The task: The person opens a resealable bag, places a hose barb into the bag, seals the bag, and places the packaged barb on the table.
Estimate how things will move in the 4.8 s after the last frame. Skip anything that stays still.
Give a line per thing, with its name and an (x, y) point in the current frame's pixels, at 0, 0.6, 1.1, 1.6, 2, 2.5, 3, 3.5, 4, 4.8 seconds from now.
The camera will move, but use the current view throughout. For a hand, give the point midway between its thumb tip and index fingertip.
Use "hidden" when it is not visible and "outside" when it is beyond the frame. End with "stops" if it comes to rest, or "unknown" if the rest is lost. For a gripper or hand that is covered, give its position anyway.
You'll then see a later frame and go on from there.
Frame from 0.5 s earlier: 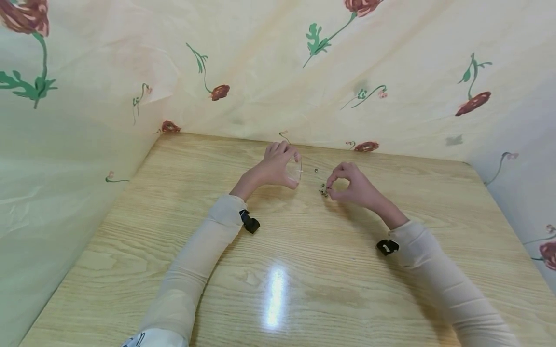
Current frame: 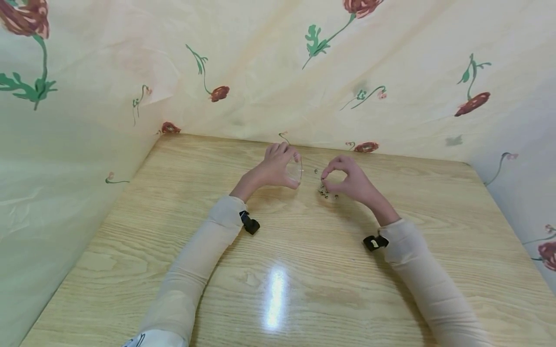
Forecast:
small metal hose barb: (323, 181) (316, 169) (312, 166) (309, 167) (306, 169) (302, 171) hidden hidden hidden hidden
right hand: (332, 181) (326, 169) (324, 166) (320, 167) (316, 168) (313, 172) (312, 172) (313, 171) (317, 168) (323, 174)

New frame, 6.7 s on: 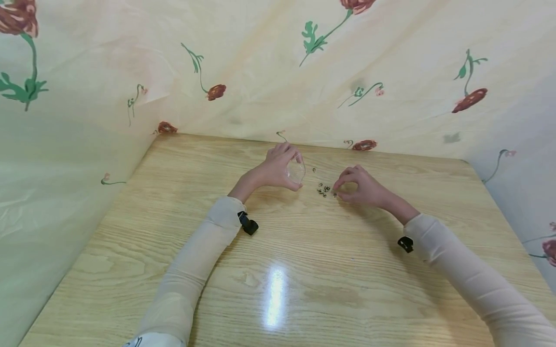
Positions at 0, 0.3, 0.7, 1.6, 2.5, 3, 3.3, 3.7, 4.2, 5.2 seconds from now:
small metal hose barb: (334, 195) (334, 195) (335, 194) (337, 198) (335, 199) (333, 194) (331, 187) (327, 178) (319, 168) (308, 170)
right hand: (346, 194) (345, 195) (344, 197) (347, 198) (346, 200) (343, 194) (342, 187) (336, 178) (330, 169) (318, 171)

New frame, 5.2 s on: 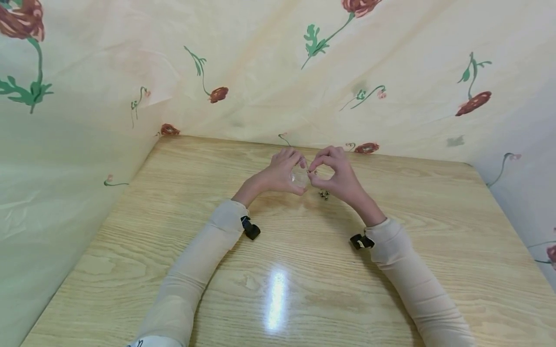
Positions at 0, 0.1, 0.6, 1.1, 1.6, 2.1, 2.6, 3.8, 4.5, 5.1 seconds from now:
right hand: (320, 174) (319, 175) (316, 176) (314, 177) (314, 179) (314, 178) (317, 176) (331, 191) (334, 198) (334, 200)

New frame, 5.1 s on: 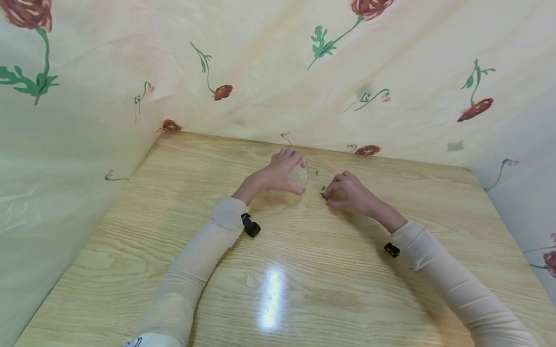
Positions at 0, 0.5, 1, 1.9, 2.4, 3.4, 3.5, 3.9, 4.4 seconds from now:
small metal hose barb: (327, 200) (328, 200) (327, 201) (327, 199) (322, 192) (318, 175) (318, 174) (317, 170) (312, 170)
right hand: (336, 201) (336, 201) (337, 203) (337, 201) (333, 193) (328, 178) (328, 176) (327, 170) (323, 170)

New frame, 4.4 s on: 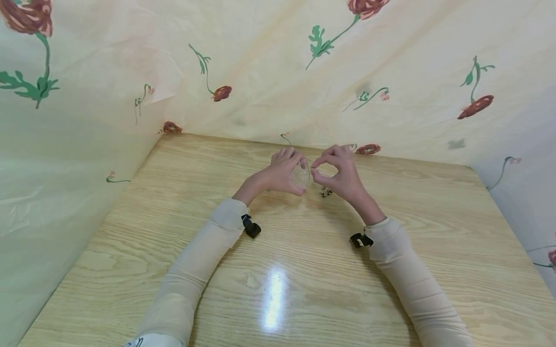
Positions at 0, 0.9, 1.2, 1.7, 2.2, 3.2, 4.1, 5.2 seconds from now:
right hand: (323, 170) (317, 173) (315, 174) (314, 176) (313, 177) (314, 176) (319, 177) (334, 190)

